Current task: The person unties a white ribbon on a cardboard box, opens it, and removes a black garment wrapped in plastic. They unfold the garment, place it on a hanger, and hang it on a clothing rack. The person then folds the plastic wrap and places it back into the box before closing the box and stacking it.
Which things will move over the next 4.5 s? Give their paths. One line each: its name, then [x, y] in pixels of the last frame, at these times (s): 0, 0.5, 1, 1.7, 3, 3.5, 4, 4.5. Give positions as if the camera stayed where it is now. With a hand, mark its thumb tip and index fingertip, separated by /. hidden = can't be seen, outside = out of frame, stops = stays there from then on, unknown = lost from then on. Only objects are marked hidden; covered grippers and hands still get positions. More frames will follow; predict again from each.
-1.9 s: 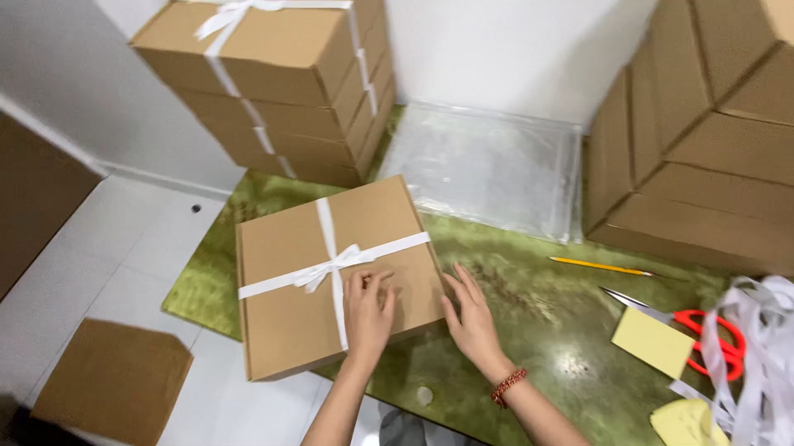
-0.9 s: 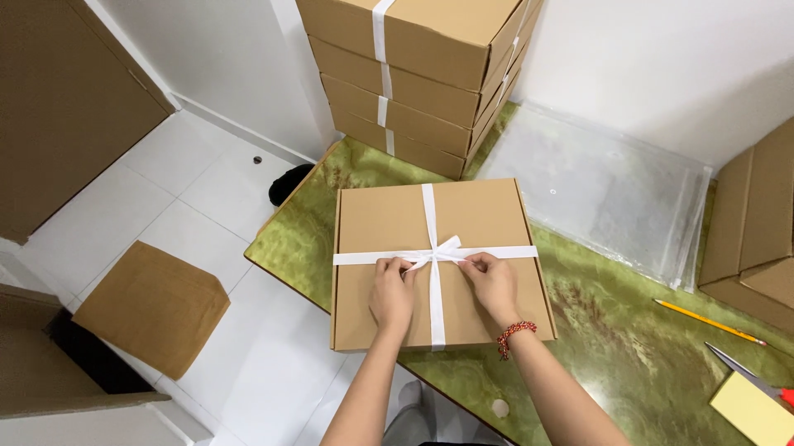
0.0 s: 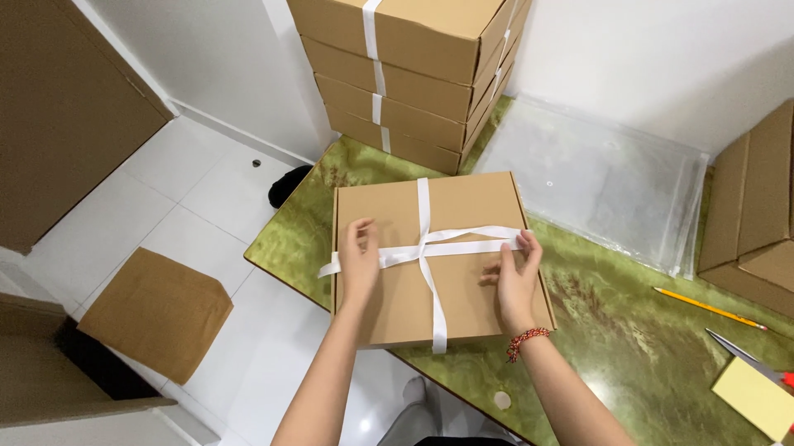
cardboard box: [438, 258] [438, 258] [438, 258] [438, 258] [428, 262] [429, 264] [469, 244] [607, 308]
white ribbon: [423, 250] [438, 225] [397, 236] [384, 262] [427, 228] [399, 180] [399, 180] [439, 244]
left hand: [374, 227]/[372, 219] [449, 174]/[453, 168] [357, 197]/[357, 189] [312, 314]/[290, 286] [315, 309]/[318, 307] [294, 306]/[303, 300] [347, 290]/[347, 281] [447, 280]/[449, 265]
right hand: [507, 245]/[523, 233] [499, 249]/[501, 239] [418, 276]/[422, 263] [434, 291]/[418, 281] [528, 214]/[522, 207] [538, 168]/[556, 143] [572, 263]/[565, 258] [756, 369]/[733, 370]

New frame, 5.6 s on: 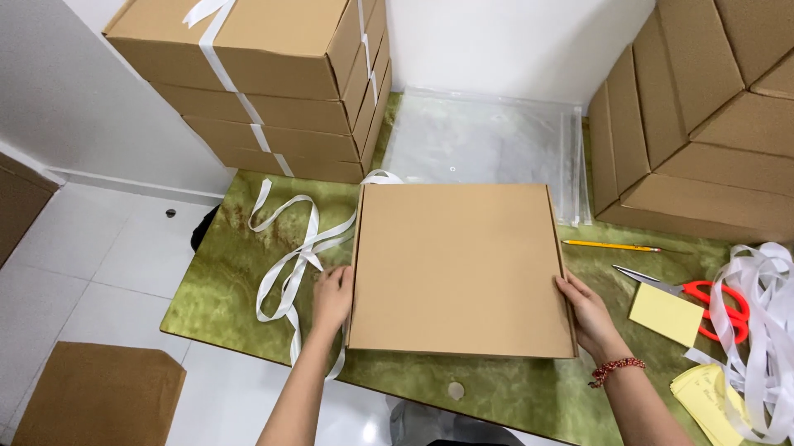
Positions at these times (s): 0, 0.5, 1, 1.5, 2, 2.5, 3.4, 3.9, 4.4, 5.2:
cardboard box: [457, 268] [461, 271] [460, 268] [460, 270] [454, 288] [446, 302] [437, 310] [426, 267] [413, 261] [413, 261]
black garment: hidden hidden hidden hidden hidden hidden [414, 264] [414, 264] [412, 270] [428, 271]
left hand: [350, 265]/[350, 266] [360, 303]/[355, 311] [335, 315]/[351, 311] [349, 331]/[346, 327] [354, 353]/[349, 363] [354, 384]/[344, 395] [282, 323]/[303, 273] [316, 153]/[273, 130] [358, 286]/[337, 271] [307, 288]/[318, 275]
right hand: [555, 278]/[556, 269] [560, 273]/[560, 263] [555, 267]/[555, 257] [557, 272]/[558, 259] [551, 276]/[550, 264] [532, 269]/[532, 256] [513, 281]/[518, 249] [521, 287]/[516, 250] [498, 287]/[492, 257] [510, 270]/[512, 228]

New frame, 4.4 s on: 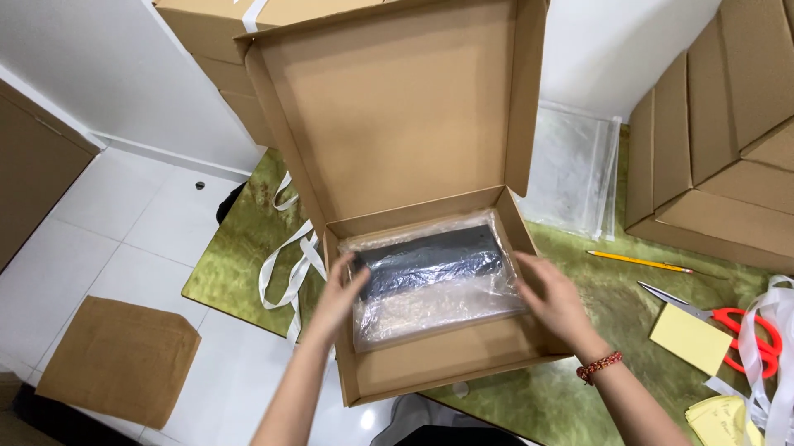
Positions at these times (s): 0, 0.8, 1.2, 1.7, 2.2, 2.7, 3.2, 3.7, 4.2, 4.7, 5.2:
clear plastic zip bag: [432, 280] [445, 267] [452, 266] [464, 331] [494, 358] [490, 348] [505, 341] [432, 407] [533, 380] [555, 435] outside
black garment: [428, 259] [444, 261] [449, 266] [463, 313] [456, 328] [471, 338] [444, 351] [415, 366] [461, 342] [451, 394] [476, 411]
left hand: [373, 267]/[353, 251] [324, 263]/[336, 252] [327, 278]/[329, 243] [346, 368]/[346, 305] [367, 429]/[376, 361] [324, 406]/[365, 391] outside [681, 391]/[703, 393] [504, 435]/outside outside outside
right hand: [513, 285]/[511, 254] [528, 268]/[535, 226] [565, 246]/[557, 213] [600, 266]/[567, 235] [671, 304]/[631, 279] [705, 350]/[683, 328] [694, 352]/[678, 345] [663, 352]/[654, 341] [724, 334]/[707, 331] outside outside

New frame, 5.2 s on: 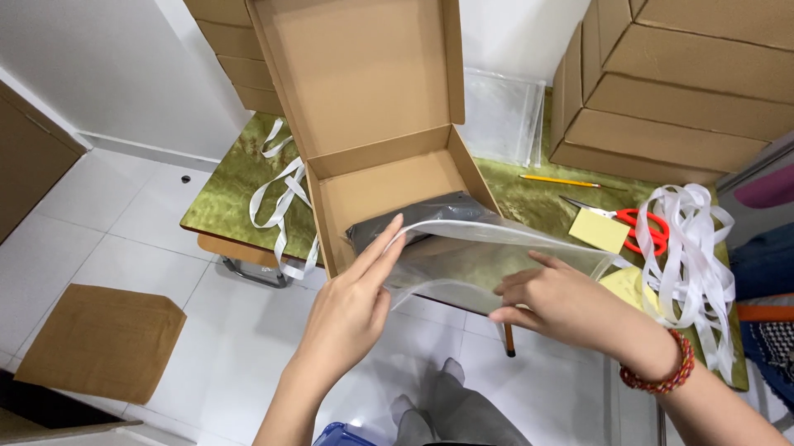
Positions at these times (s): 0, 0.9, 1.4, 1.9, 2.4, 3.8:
clear plastic zip bag: [478, 258] [450, 268] [450, 226] [500, 150] [430, 157] [662, 230]
black garment: [416, 223] [414, 222] [386, 204] [396, 163] [411, 169] [562, 225]
left hand: [371, 295]/[404, 233] [349, 257]/[368, 242] [330, 213]/[345, 199] [349, 188]/[348, 197] [301, 190]/[304, 193] [289, 225]/[264, 207]
right hand: [492, 324]/[511, 314] [427, 234]/[393, 210] [412, 216]/[392, 192] [410, 159]/[411, 156] [398, 166]/[406, 171] [547, 231]/[560, 220]

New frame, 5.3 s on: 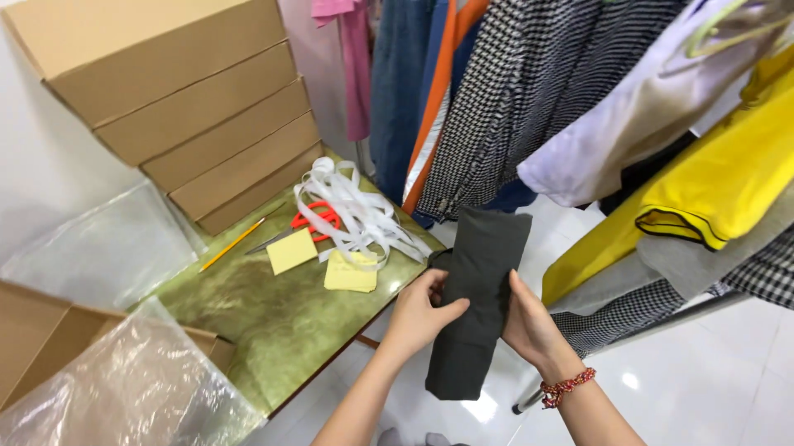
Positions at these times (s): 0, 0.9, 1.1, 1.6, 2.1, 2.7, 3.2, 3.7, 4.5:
black garment: [478, 304] [518, 348] [531, 356] [518, 350] [486, 336] [504, 321] [523, 304] [496, 312] [555, 310]
left hand: [467, 306]/[452, 280] [490, 320]/[519, 297] [491, 330]/[511, 308] [479, 273]/[483, 280] [487, 306]/[491, 309] [451, 286]/[451, 225] [489, 251]/[489, 244] [474, 257]/[484, 259] [531, 322]/[528, 282]
right hand: [508, 267]/[485, 257] [538, 294]/[512, 315] [543, 297]/[524, 333] [596, 306]/[551, 301] [552, 330]/[537, 294] [554, 255]/[533, 274] [621, 257]/[570, 259] [567, 298]/[567, 272] [592, 252]/[577, 266]

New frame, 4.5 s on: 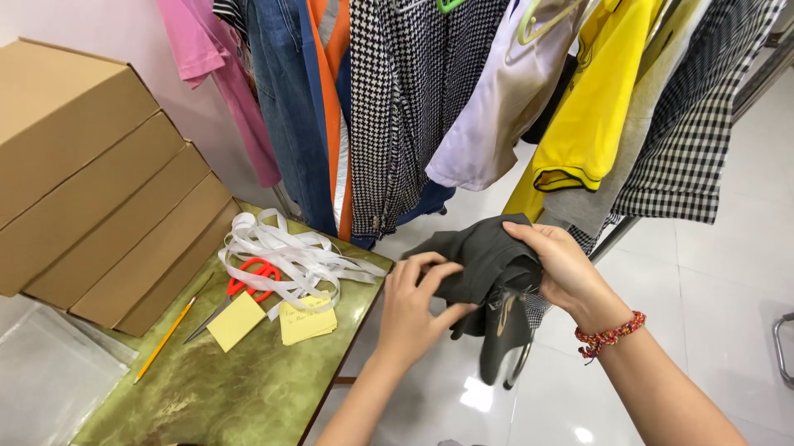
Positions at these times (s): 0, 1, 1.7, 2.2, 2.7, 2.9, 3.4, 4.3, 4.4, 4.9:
black garment: [490, 285] [480, 255] [477, 137] [473, 150] [450, 224] [443, 258] [422, 303] [433, 260] stops
pale green plastic hanger: [548, 19] [548, 19] outside outside [677, 13] [647, 108] [643, 191] [533, 222] [529, 223] [536, 219]
left hand: [473, 304]/[459, 268] [453, 136]/[461, 141] [509, 56]/[473, 83] [503, 68]/[469, 86] [504, 146]/[503, 161] [498, 168]/[497, 184] [468, 164]/[481, 181] [450, 146]/[460, 150] [457, 154]/[464, 150] [453, 156]/[456, 147]
right hand: [502, 223]/[495, 239] [540, 186]/[516, 156] outside outside [792, 7]/outside [789, 174]/[750, 144] [696, 221]/[645, 230] [609, 244]/[582, 242] [600, 248]/[584, 244] [596, 250]/[578, 250]

